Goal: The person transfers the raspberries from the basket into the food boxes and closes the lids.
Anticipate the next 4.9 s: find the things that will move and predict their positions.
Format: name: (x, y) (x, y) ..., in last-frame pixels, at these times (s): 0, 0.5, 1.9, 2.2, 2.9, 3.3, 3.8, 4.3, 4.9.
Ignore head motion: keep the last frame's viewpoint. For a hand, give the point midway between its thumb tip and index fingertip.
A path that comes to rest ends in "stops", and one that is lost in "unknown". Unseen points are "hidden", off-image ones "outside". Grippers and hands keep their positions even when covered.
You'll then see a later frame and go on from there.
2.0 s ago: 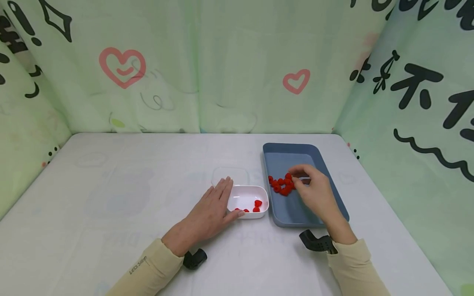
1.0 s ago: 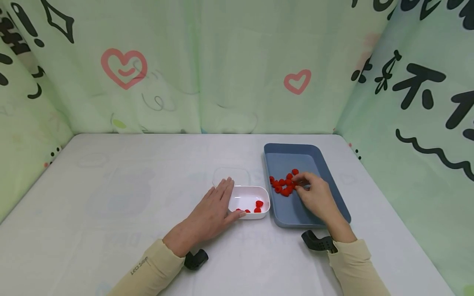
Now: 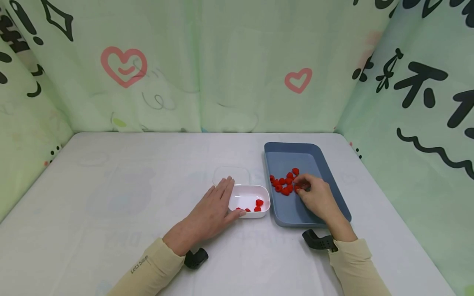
small metal tweezers: (303, 187) (303, 187) (296, 183) (289, 183) (274, 188) (266, 192) (263, 194) (270, 190) (287, 180)
red raspberry: (297, 189) (297, 189) (288, 183) (280, 183) (266, 188) (259, 192) (237, 199) stops
right hand: (301, 185) (301, 184) (291, 180) (285, 181) (270, 186) (262, 191) (259, 194) (265, 190) (282, 179)

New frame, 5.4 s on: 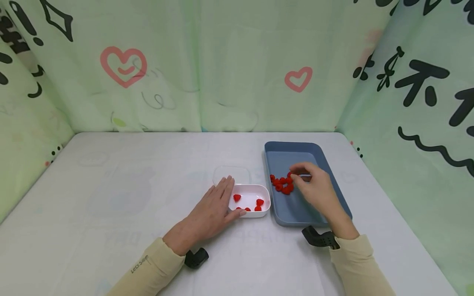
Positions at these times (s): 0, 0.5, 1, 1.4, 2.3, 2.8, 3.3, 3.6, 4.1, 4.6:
small metal tweezers: (302, 175) (310, 173) (309, 169) (304, 168) (299, 168) (301, 168) (302, 166) (300, 167) (295, 170) (282, 176)
red raspberry: (296, 170) (296, 170) (296, 170) (296, 170) (295, 170) (296, 170) (295, 168) (292, 167) (284, 170) (272, 178)
right hand: (296, 172) (304, 169) (305, 165) (303, 166) (300, 167) (301, 167) (300, 165) (297, 165) (289, 167) (277, 175)

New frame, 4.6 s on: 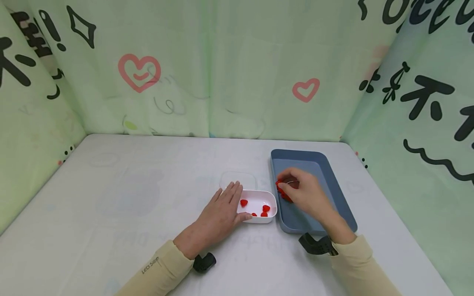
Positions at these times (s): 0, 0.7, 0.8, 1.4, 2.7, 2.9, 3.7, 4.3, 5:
small metal tweezers: (289, 183) (268, 195) (267, 197) (268, 198) (312, 182) (313, 184) (309, 182) stops
red raspberry: (279, 184) (260, 196) (259, 199) stops
right hand: (283, 182) (264, 196) (263, 197) (265, 197) (306, 178) stops

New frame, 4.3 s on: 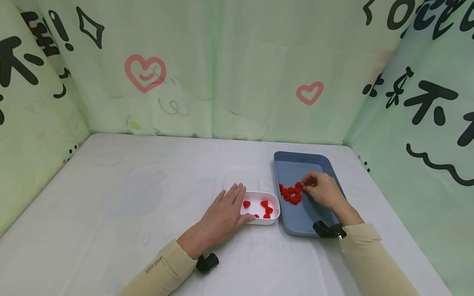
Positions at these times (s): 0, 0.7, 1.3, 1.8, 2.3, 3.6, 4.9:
small metal tweezers: (309, 184) (311, 183) (310, 182) (302, 182) (288, 188) (271, 202) (302, 182)
red raspberry: (305, 189) (306, 188) (303, 185) (293, 184) (280, 190) (260, 213) (260, 213)
right hand: (308, 184) (310, 183) (307, 180) (299, 182) (285, 189) (268, 200) (296, 180)

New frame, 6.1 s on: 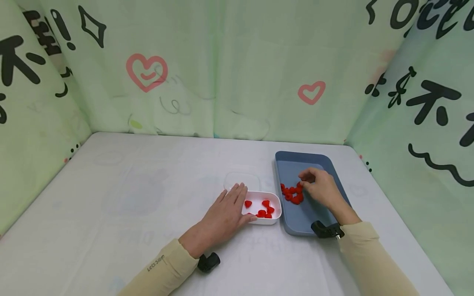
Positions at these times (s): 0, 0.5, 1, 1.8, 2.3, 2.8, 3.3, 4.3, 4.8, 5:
small metal tweezers: (307, 182) (305, 182) (305, 182) (309, 181) (303, 182) (293, 186) (277, 194) (276, 196) (285, 189) (293, 188)
red raspberry: (300, 185) (299, 185) (299, 185) (300, 181) (291, 183) (281, 188) (269, 195) (261, 204) stops
right hand: (305, 179) (304, 180) (305, 180) (305, 177) (296, 180) (285, 185) (273, 193) (273, 196) (282, 189) (287, 186)

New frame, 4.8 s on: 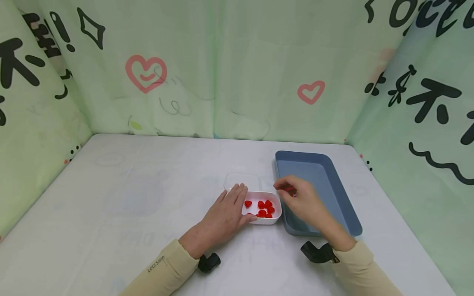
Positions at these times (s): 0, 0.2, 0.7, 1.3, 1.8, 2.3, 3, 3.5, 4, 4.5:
small metal tweezers: (285, 189) (293, 188) (305, 186) stops
right hand: (282, 189) (287, 186) (299, 182) (304, 184) (306, 186) (306, 187) (304, 189) (304, 188) (304, 186) (299, 186)

